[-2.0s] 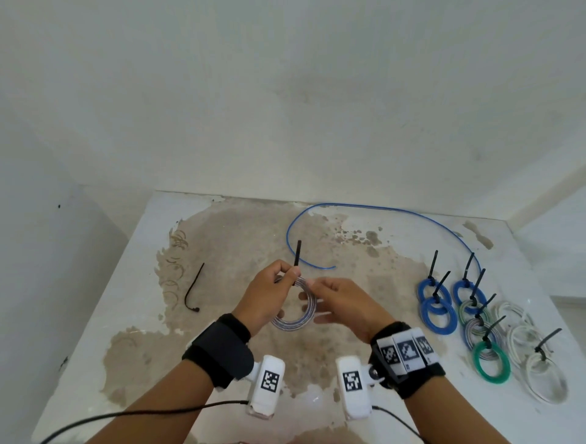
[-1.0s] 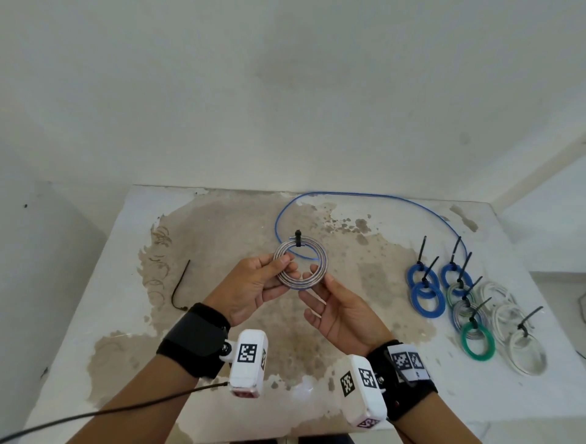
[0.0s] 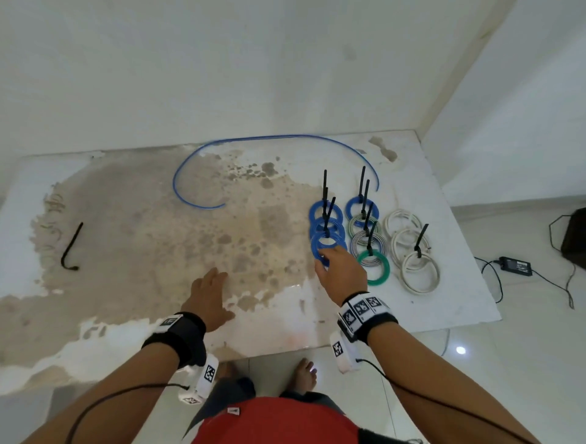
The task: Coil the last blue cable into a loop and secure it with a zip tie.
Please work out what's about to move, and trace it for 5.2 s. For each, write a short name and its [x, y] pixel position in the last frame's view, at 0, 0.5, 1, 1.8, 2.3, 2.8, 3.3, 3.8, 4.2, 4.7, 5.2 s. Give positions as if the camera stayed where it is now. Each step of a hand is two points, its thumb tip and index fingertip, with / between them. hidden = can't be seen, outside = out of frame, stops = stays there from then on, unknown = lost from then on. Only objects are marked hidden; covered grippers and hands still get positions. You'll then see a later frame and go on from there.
blue-grey cable coil with zip tie: [328, 245] [327, 255] [326, 253] [328, 254] [338, 256] stops
long blue cable: [261, 137] [261, 137] [261, 137] [261, 137] [251, 136] [257, 134] [229, 136] [224, 150] [214, 167] [189, 174] [159, 206]
left hand: [234, 310]/[223, 272] [232, 313]/[222, 272] [233, 314]/[223, 272] [228, 310]/[224, 275] [198, 217]/[205, 205] [201, 195]/[199, 195] [170, 176]/[170, 179] [184, 193]/[167, 212] [173, 201]/[165, 201] [151, 202]/[159, 194] [104, 194]/[118, 205]
right hand: [319, 260]/[319, 258] [329, 271]/[326, 265] [327, 266]/[324, 264] [324, 272]/[326, 261] [240, 230]/[236, 234] [210, 198]/[208, 199] [247, 175]/[246, 175] [272, 195]/[268, 194] [259, 186]/[250, 188] [180, 191]/[177, 195] [119, 188]/[120, 182]

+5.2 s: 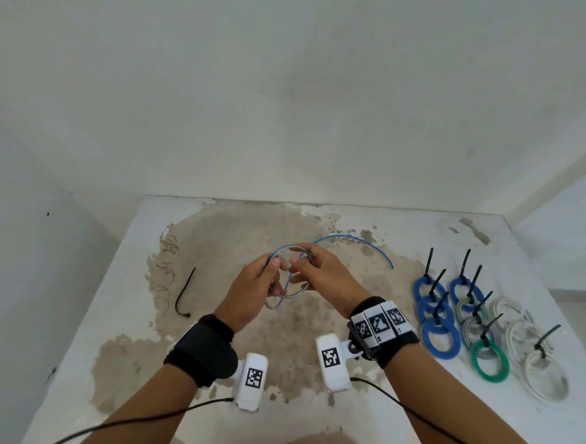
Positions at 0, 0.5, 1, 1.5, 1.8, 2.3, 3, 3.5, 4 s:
long blue cable: [291, 267] [284, 270] [284, 271] [279, 270] [278, 261] [265, 234] [323, 259] [352, 281] [349, 287]
left hand: [276, 259]/[285, 271] [265, 255]/[272, 269] [277, 246]/[286, 266] [274, 236]/[282, 258] [265, 230]/[274, 245] [236, 219]/[247, 227] [314, 233]/[317, 249] [355, 255]/[357, 247] [348, 272]/[352, 270]
right hand: [292, 256]/[288, 248] [277, 255]/[274, 256] [294, 253]/[290, 258] [290, 250]/[289, 257] [293, 238]/[290, 245] [300, 249]/[290, 255] [346, 249]/[331, 253] [378, 267]/[368, 280] [371, 273]/[358, 277]

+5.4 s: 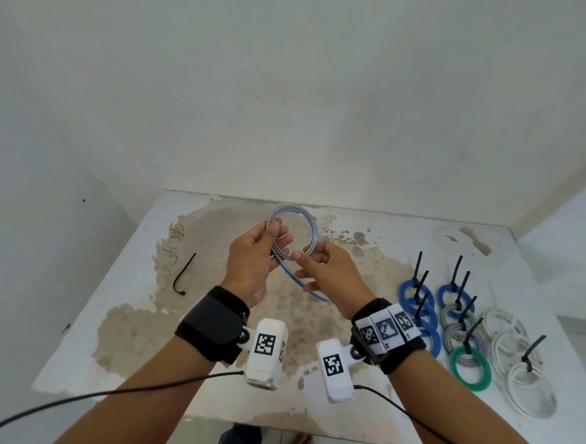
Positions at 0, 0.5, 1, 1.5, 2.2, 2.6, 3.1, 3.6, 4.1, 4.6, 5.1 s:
long blue cable: [292, 233] [299, 232] [279, 222] [250, 210] [298, 263] [293, 277] [301, 279] [306, 283] [316, 283] [314, 272] [286, 232]
left hand: [279, 224]/[285, 221] [281, 220]/[287, 218] [259, 219]/[266, 217] [237, 211]/[244, 212] [284, 253]/[291, 254] [287, 259]/[290, 262] [290, 233]/[298, 232] [294, 267]/[297, 266] [302, 270]/[304, 272] [297, 257]/[301, 258] [263, 221]/[270, 221]
right hand: [292, 252]/[303, 253] [294, 244]/[303, 250] [336, 233]/[325, 235] [324, 250]/[310, 252] [317, 228]/[300, 233] [307, 257]/[302, 269] [311, 257]/[310, 270] [311, 258]/[308, 269] [313, 252]/[311, 268] [314, 238]/[307, 249] [296, 240]/[290, 245]

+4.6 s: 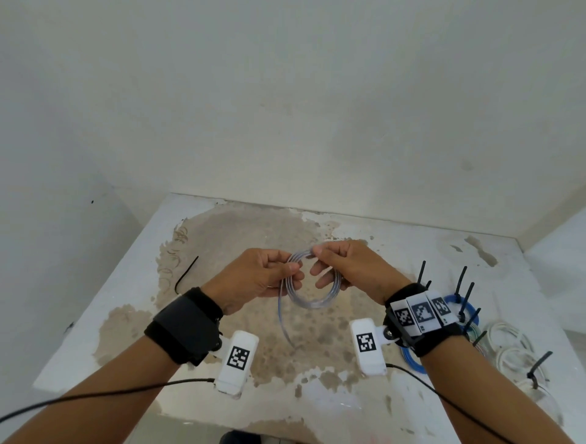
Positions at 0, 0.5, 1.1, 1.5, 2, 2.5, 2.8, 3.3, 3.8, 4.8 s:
long blue cable: [312, 279] [286, 238] [256, 179] [261, 179] [284, 222] [280, 228] [276, 224] [275, 218] [275, 226] [248, 174]
left hand: [296, 264]/[301, 265] [264, 227]/[271, 227] [248, 186]/[253, 185] [254, 182]/[259, 182] [272, 215]/[280, 212] [264, 216]/[273, 217] [261, 212]/[269, 212] [260, 209]/[268, 209] [262, 215]/[267, 215] [239, 176]/[242, 176]
right hand: [313, 245]/[306, 256] [295, 247]/[290, 251] [273, 210]/[266, 212] [289, 213]/[280, 217] [284, 201]/[281, 201] [282, 203]/[278, 204] [284, 207]/[279, 207] [279, 226]/[280, 221] [270, 238]/[284, 231] [276, 210]/[261, 215]

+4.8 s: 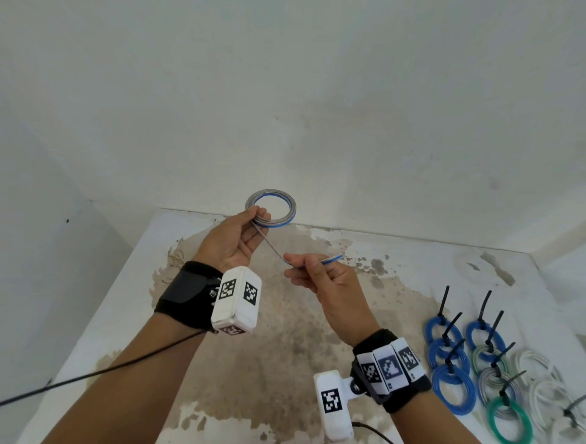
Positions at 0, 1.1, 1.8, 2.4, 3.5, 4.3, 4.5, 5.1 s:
long blue cable: [271, 209] [304, 254] [255, 206] [298, 242] [302, 290] [331, 353] [336, 357] [349, 385]
left hand: [257, 207]/[261, 209] [290, 246]/[297, 243] [244, 208]/[249, 208] [279, 238]/[288, 235] [295, 276]/[300, 276] [327, 330]/[330, 334] [329, 331]/[333, 340] [352, 332]/[347, 346]
right hand: [311, 257]/[292, 262] [326, 226]/[319, 221] [331, 238]/[329, 241] [360, 208]/[357, 204] [314, 275]/[316, 264] [348, 329]/[337, 314] [353, 334]/[341, 319] [356, 366]/[346, 339]

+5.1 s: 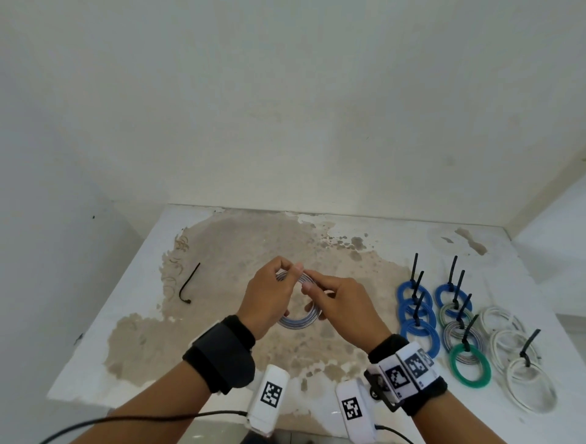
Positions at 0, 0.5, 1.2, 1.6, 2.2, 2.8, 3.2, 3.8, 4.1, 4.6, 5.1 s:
long blue cable: [299, 301] [227, 300] [136, 286] [141, 289] [238, 282] [306, 282] [311, 276] [311, 274] [304, 268] [301, 278] [304, 286]
black zip tie: [188, 283] [188, 283] [187, 283] [195, 269] [235, 263] [306, 261] [310, 259] [316, 256] [307, 251] stops
left hand: [301, 262]/[299, 275] [228, 267]/[230, 279] [132, 263]/[136, 272] [142, 266]/[147, 272] [235, 255]/[239, 257] [296, 253]/[306, 257] [300, 244]/[310, 247] [305, 245]/[313, 244] [299, 241]/[307, 239] [299, 252]/[308, 251] [296, 254]/[302, 258]
right hand: [303, 286]/[297, 268] [233, 287]/[228, 273] [188, 273]/[195, 282] [201, 258]/[202, 257] [245, 272]/[243, 268] [316, 257]/[308, 255] [318, 248]/[312, 263] [319, 242]/[314, 256] [314, 241]/[306, 254] [313, 238]/[309, 253] [310, 233]/[313, 240]

